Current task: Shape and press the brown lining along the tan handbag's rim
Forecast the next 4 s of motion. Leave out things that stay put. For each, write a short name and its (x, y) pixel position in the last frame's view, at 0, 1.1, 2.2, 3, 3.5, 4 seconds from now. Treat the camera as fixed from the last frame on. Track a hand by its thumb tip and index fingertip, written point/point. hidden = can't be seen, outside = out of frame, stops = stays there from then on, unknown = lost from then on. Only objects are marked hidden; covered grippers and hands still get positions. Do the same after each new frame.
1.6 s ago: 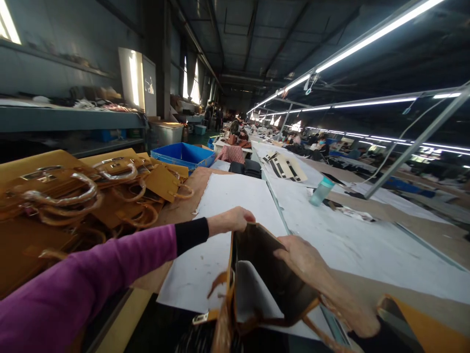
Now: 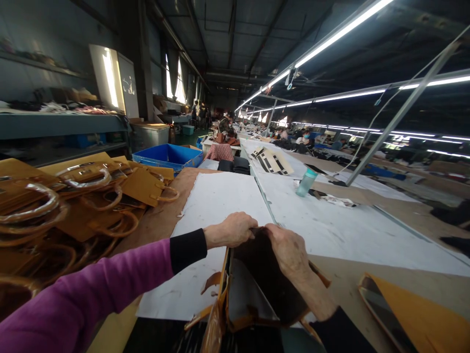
tan handbag with brown lining: (261, 279) (263, 281) (268, 291) (256, 277) (255, 276) (257, 280)
left hand: (253, 237)/(253, 235) (261, 230)/(254, 232) (247, 303)/(234, 231) (222, 243)/(226, 236) (220, 235)/(223, 235) (224, 238)/(226, 242)
right hand: (270, 231)/(267, 236) (269, 230)/(264, 233) (269, 237)/(268, 243) (277, 244)/(275, 251) stops

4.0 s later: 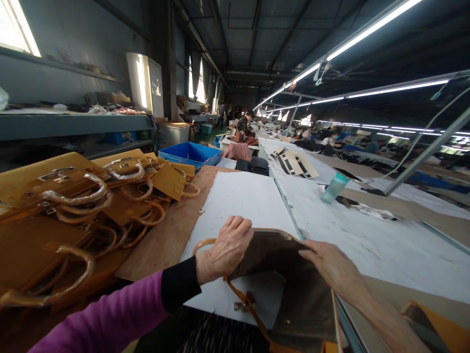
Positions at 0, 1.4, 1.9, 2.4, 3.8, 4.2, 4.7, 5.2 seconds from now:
tan handbag with brown lining: (283, 286) (267, 275) (267, 276) (267, 276) (266, 273) stops
left hand: (248, 238)/(250, 243) (249, 230)/(248, 231) (253, 230)/(247, 232) (266, 231)/(269, 234) (271, 227)/(276, 231) (271, 230)/(275, 231) (261, 232)/(258, 236) (262, 227)/(259, 232)
right hand: (303, 250)/(305, 260) (287, 238)/(283, 237) (286, 238)/(288, 242) (286, 236)/(286, 241) (281, 228)/(282, 235) (283, 231)/(280, 238) (282, 231)/(283, 241) (269, 226)/(266, 233)

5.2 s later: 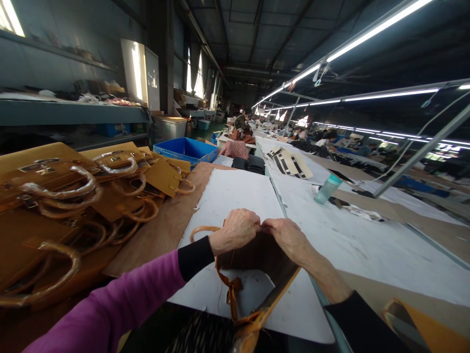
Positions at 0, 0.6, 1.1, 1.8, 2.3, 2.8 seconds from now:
tan handbag with brown lining: (257, 275) (256, 272) (252, 275) (251, 274) (258, 286) (258, 284)
left hand: (257, 226)/(254, 232) (233, 228)/(230, 230) (235, 223)/(233, 230) (237, 229)/(236, 232) (222, 249)/(218, 257) (258, 229)/(257, 231)
right hand: (265, 226)/(261, 233) (265, 227)/(268, 237) (242, 224)/(244, 232) (265, 234)/(260, 228) (277, 236)/(279, 246) (278, 235)/(274, 235)

